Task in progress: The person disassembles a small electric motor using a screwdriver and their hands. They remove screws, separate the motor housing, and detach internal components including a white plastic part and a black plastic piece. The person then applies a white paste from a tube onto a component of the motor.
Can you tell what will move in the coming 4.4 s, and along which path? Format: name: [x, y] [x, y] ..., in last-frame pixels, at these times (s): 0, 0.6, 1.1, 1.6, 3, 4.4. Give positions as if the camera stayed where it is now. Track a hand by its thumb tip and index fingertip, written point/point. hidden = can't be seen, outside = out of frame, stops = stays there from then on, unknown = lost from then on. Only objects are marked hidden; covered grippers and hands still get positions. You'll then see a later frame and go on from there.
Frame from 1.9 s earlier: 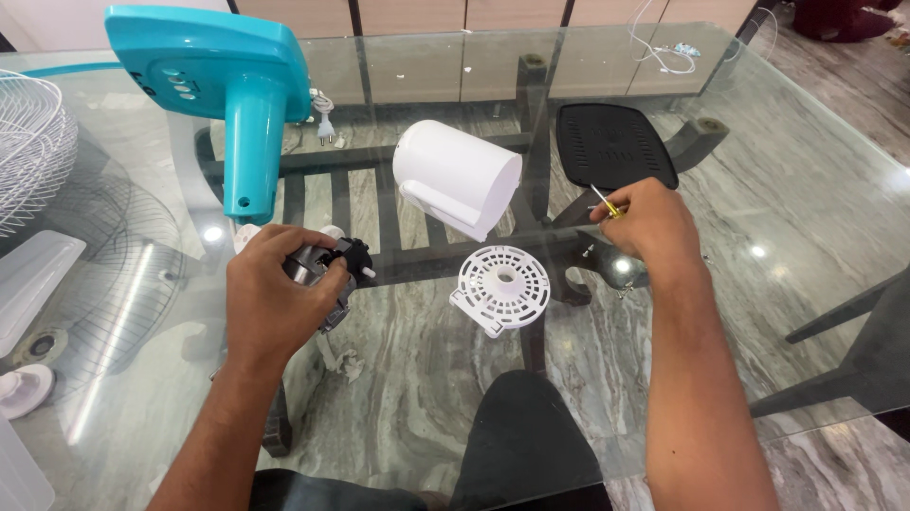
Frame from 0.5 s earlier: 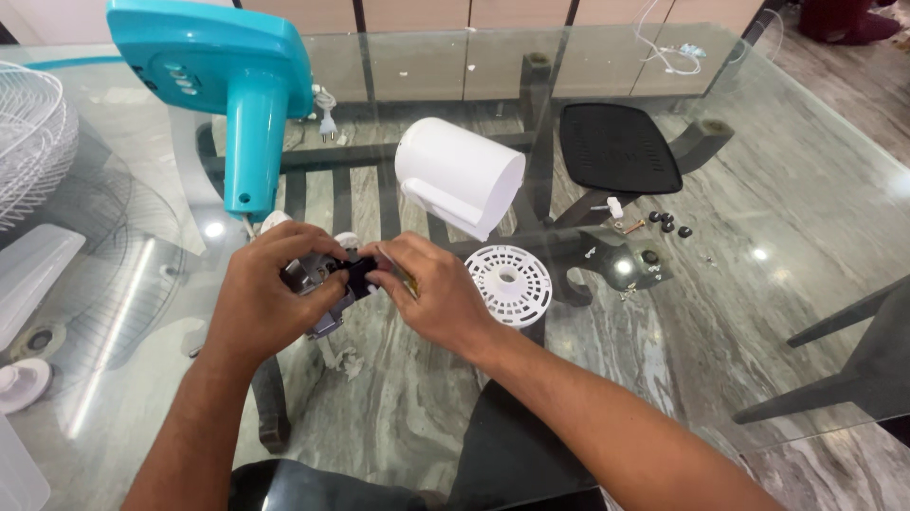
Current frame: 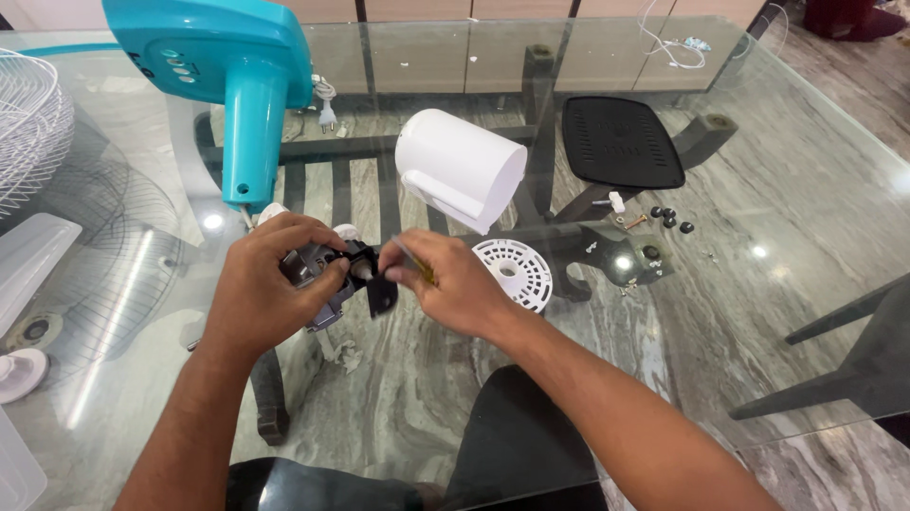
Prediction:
small yellow-handled screwdriver: [419, 265] [415, 262] [385, 296] [439, 256] [470, 244] [445, 258]
black plastic gearbox cover: [381, 294] [406, 293] [407, 290] stops
white plastic gear shaft: [364, 271] [364, 271] [368, 274] [400, 246] [397, 225] [377, 246]
small cream plastic gear: [358, 267] [358, 267] [361, 268] [390, 245] [340, 240] [363, 250]
left hand: [342, 267]/[338, 245] [340, 269]/[340, 245] [336, 267]/[334, 245] [339, 269]/[336, 245] [352, 264]/[340, 222] [370, 264]/[357, 233]
right hand: [388, 274]/[386, 264] [387, 279]/[398, 258] [375, 296]/[390, 296] [406, 245]/[420, 259] [435, 212]/[428, 243] [387, 257]/[377, 238]

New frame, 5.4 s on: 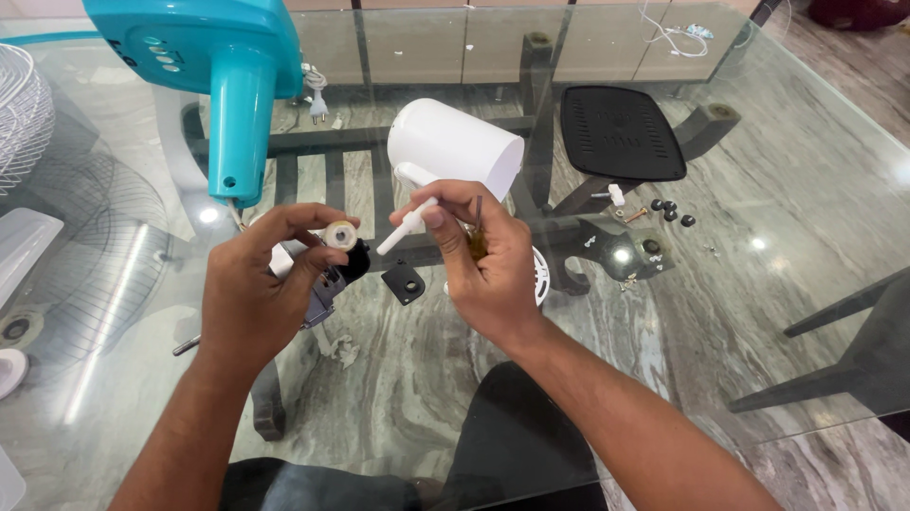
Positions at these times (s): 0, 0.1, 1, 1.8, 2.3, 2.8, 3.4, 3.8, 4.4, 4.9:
small yellow-handled screwdriver: [478, 238] [475, 237] [446, 259] [435, 256] [441, 252] [443, 257] [451, 251] [435, 258] [468, 226] [467, 222]
white plastic gear shaft: [407, 226] [401, 226] [359, 244] [360, 243] [372, 250] [369, 247] [363, 237] [361, 244] [409, 219] [407, 215]
small cream plastic gear: [340, 236] [345, 235] [360, 242] [367, 243] [381, 250] [376, 249] [367, 237] [365, 244] [415, 222] [413, 218]
left hand: [341, 252]/[339, 222] [344, 248]/[342, 217] [370, 266]/[349, 228] [335, 246]/[339, 210] [349, 245]/[341, 223] [334, 240]/[337, 224] [334, 233]/[331, 224] [320, 230]/[323, 227] [209, 291]/[184, 266] [220, 336]/[203, 326]
right hand: [432, 214]/[419, 201] [427, 212]/[415, 203] [389, 254]/[376, 235] [372, 281]/[374, 225] [376, 273]/[375, 235] [370, 276]/[371, 237] [389, 246]/[390, 237] [384, 259]/[391, 250] [433, 232]/[438, 229] [432, 229]/[435, 227]

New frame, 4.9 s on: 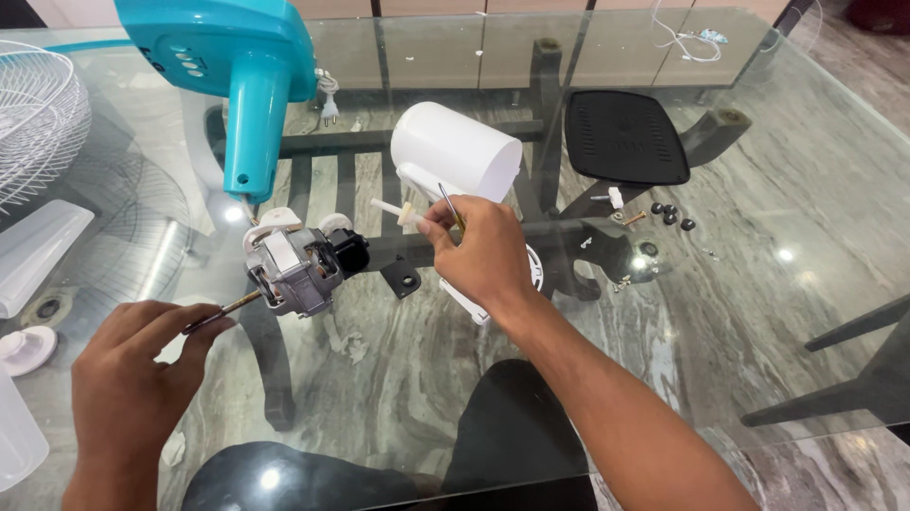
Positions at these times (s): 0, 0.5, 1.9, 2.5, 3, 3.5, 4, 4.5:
small yellow-handled screwdriver: [458, 219] [441, 230] [410, 263] [408, 270] [415, 267] [415, 266] [411, 270] [409, 272]
white plastic gear shaft: [401, 212] [391, 240] [376, 249] [374, 255] [376, 252] [376, 254] [377, 258] [377, 262]
small cream plastic gear: [407, 214] [396, 241] [376, 249] [374, 253] [373, 249] [373, 253] stops
right hand: [424, 225]/[427, 223] [412, 253]/[418, 253] [390, 266]/[396, 262] [388, 275]/[395, 275] [390, 272]/[397, 270] [391, 274]/[397, 272] [389, 280]/[398, 275] [391, 283]/[399, 280]

